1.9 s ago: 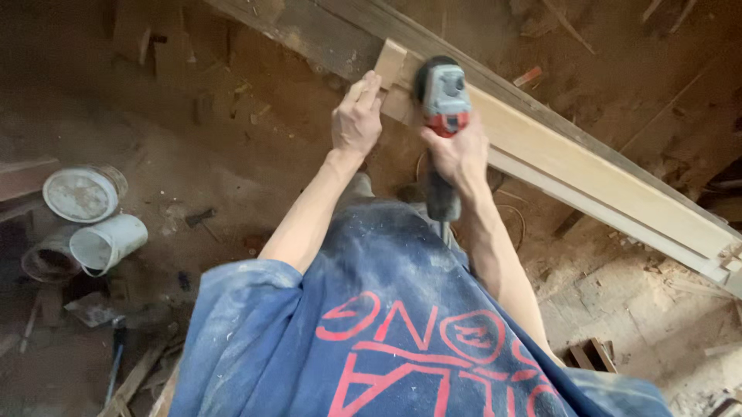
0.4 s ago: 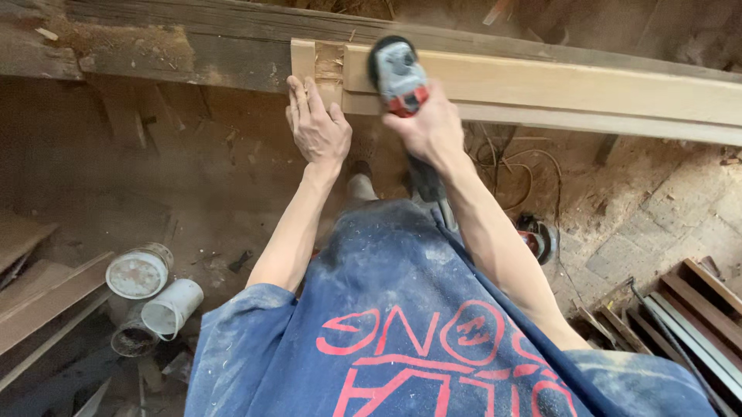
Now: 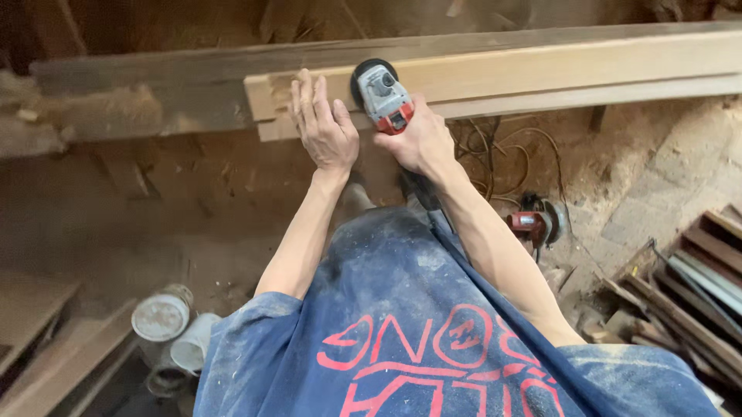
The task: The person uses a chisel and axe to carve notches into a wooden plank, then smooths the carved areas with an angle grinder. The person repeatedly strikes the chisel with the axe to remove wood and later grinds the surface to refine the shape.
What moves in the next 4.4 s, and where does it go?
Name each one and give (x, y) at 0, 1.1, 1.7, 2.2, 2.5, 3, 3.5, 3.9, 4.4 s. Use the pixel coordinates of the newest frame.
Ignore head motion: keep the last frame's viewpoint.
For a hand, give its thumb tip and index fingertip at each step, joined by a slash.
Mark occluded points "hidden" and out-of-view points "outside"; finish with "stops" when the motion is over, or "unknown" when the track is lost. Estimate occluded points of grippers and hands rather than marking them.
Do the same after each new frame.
grey and red angle grinder: (399, 127) (569, 128) (390, 125) (453, 122) (533, 117) (641, 99) (609, 112) (536, 123) (646, 103)
left hand: (338, 103)/(319, 78) (375, 102)/(365, 81) (344, 95)/(334, 75) (397, 86)/(395, 59) (434, 90)/(414, 62) (443, 84)/(424, 58) (442, 81)/(424, 59) (441, 78)/(426, 52) (445, 78)/(429, 52)
right hand: (377, 141)/(409, 105) (552, 118)/(571, 107) (371, 130)/(407, 104) (429, 120)/(458, 96) (511, 112)/(540, 91) (620, 90)/(631, 90) (587, 102)/(614, 84) (517, 124)/(544, 105) (624, 92)/(644, 83)

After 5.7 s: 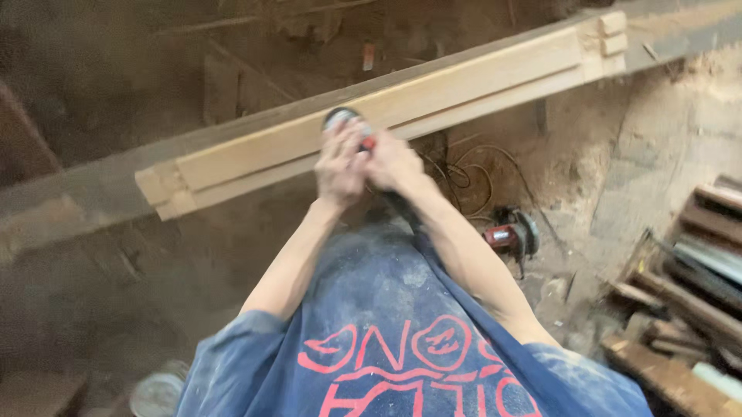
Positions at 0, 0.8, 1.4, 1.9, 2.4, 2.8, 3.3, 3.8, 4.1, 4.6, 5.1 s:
grey and red angle grinder: (373, 159) (260, 166) (242, 193) (404, 153) (300, 174) (171, 236) (255, 214) (302, 187) (229, 199) (204, 205) (302, 204)
left hand: (360, 152)/(360, 128) (242, 156)/(237, 133) (220, 179)/(216, 158) (413, 136)/(414, 114) (290, 159)/(284, 137) (141, 234)/(130, 216) (230, 205)/(229, 187) (287, 178)/(287, 159) (200, 192)/(199, 172) (176, 200)/(176, 182) (284, 194)/(286, 177)
right hand: (361, 157)/(376, 143) (252, 157)/(265, 144) (228, 185)/(251, 170) (401, 139)/(408, 133) (293, 158)/(309, 149) (158, 230)/(177, 209) (246, 205)/(266, 193) (292, 179)/(311, 169) (208, 195)/(239, 182) (189, 206)/(217, 186) (290, 199)/(312, 191)

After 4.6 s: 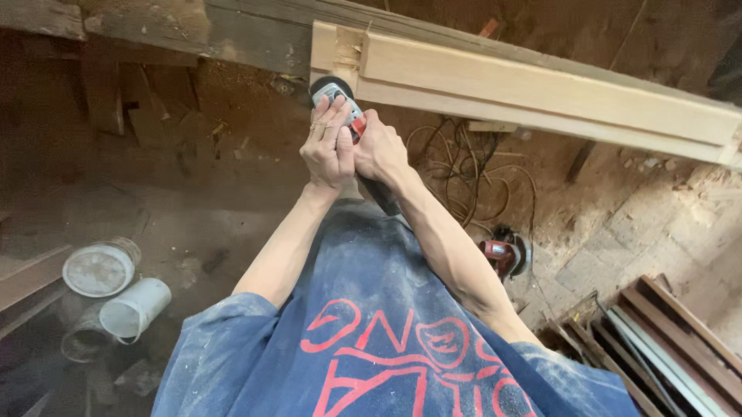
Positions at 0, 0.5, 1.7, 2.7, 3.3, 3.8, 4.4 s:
grey and red angle grinder: (356, 141) (446, 177) (378, 157) (511, 196) (577, 211) (464, 194) (444, 191)
left hand: (342, 127)/(347, 106) (446, 163)/(452, 146) (368, 145)/(370, 122) (520, 182)/(531, 168) (603, 198)/(612, 186) (465, 184)/(467, 164) (440, 182)/(444, 163)
right hand: (338, 136)/(362, 123) (433, 168)/(445, 166) (362, 150)/(382, 144) (501, 186)/(508, 184) (577, 194)/(572, 193) (452, 185)/(464, 179) (430, 187)/(446, 177)

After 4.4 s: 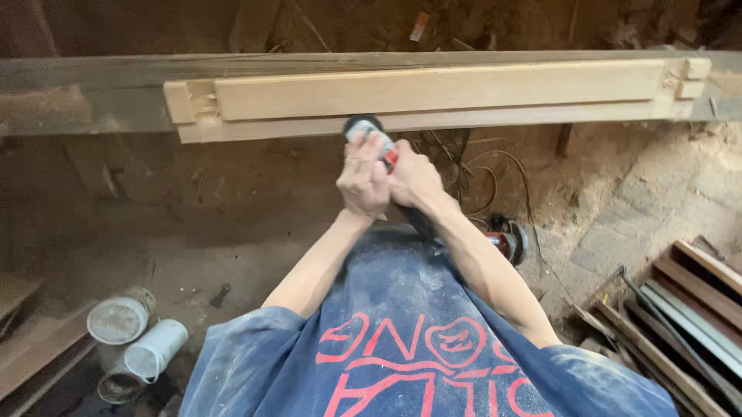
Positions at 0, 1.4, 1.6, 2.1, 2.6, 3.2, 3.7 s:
grey and red angle grinder: (390, 169) (568, 181) (535, 182) (379, 206) (480, 248) (580, 261) (617, 308)
left hand: (377, 160)/(379, 139) (593, 165)/(605, 145) (551, 171)/(564, 151) (364, 199)/(364, 177) (480, 232)/(489, 215) (600, 255)/(612, 244) (555, 285)/(552, 273)
right hand: (375, 167)/(396, 153) (567, 169)/(570, 159) (531, 174)/(537, 164) (358, 203)/(378, 188) (470, 234)/(482, 225) (601, 246)/(585, 228) (654, 326)/(624, 289)

